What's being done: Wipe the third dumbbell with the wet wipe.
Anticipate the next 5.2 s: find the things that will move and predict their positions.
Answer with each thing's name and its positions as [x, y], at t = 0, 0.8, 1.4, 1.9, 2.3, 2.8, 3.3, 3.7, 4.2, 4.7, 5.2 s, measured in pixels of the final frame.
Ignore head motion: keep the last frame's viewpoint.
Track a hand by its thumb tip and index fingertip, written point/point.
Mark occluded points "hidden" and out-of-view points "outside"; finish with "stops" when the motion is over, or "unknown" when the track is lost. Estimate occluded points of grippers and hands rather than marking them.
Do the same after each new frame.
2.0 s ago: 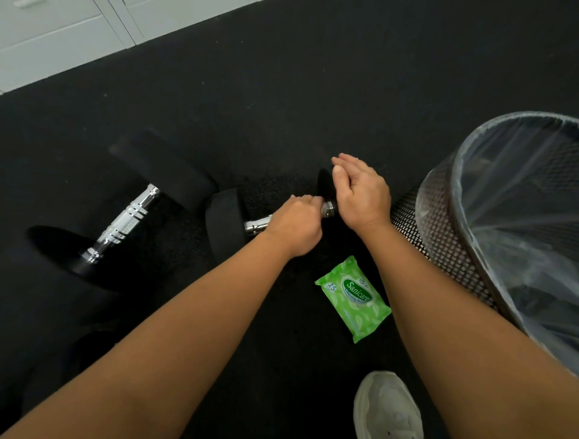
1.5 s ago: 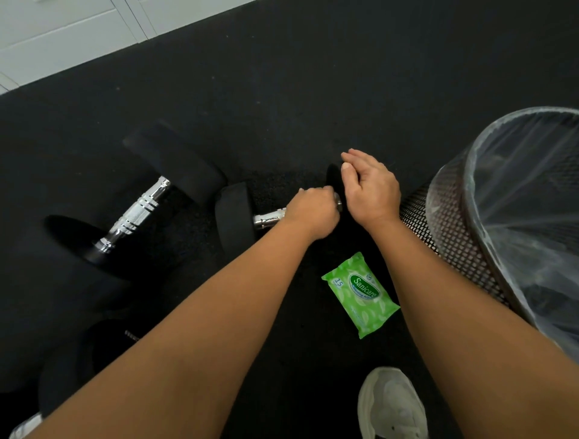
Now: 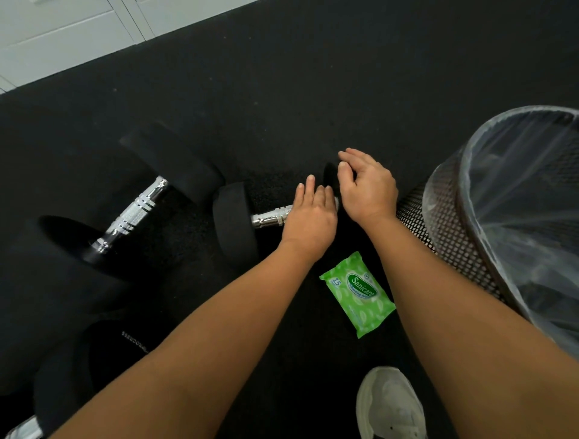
white wet wipe: hidden [327, 208] [334, 204] [329, 206] [325, 207] [314, 211] [308, 208] [293, 202] [309, 198] [315, 198] [313, 202]
left hand: [327, 207]/[325, 180] [319, 212]/[316, 189] [326, 214]/[321, 196] [332, 209]/[325, 195] [325, 206]/[313, 202] [306, 219]/[309, 188] [295, 217]/[301, 191] [294, 225]/[300, 192] [307, 221]/[316, 189] [309, 222]/[321, 191] [308, 229]/[323, 202]

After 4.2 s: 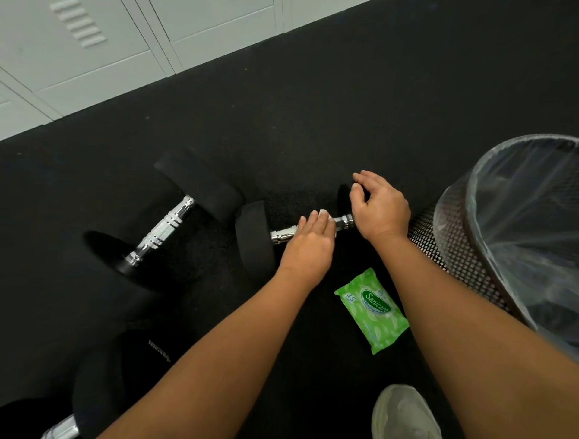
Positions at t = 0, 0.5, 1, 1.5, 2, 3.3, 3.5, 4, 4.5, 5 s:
white wet wipe: [324, 216] [329, 216] [328, 219] [336, 227] [338, 222] [348, 225] [341, 229] [341, 228] [327, 237] [309, 247]
left hand: [322, 238]/[330, 208] [324, 239]/[336, 209] [323, 245]/[338, 220] [336, 245]/[340, 211] [338, 251]/[346, 215] [337, 235]/[338, 217] [329, 237]/[338, 210] [329, 237]/[343, 209] [305, 238]/[307, 231] [299, 236]/[310, 227]

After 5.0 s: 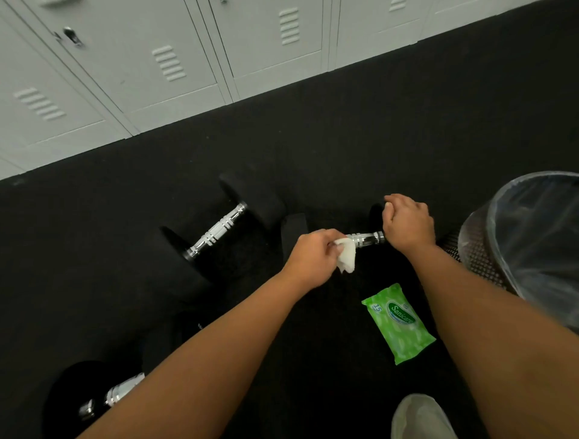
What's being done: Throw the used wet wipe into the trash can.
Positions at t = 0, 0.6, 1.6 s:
white wet wipe: [346, 254] [339, 226] [556, 245]
left hand: [338, 243]/[347, 238] [328, 220]/[335, 220] [458, 270]/[468, 260]
right hand: [389, 204]/[387, 197] [354, 197]/[341, 198] outside/[575, 223]

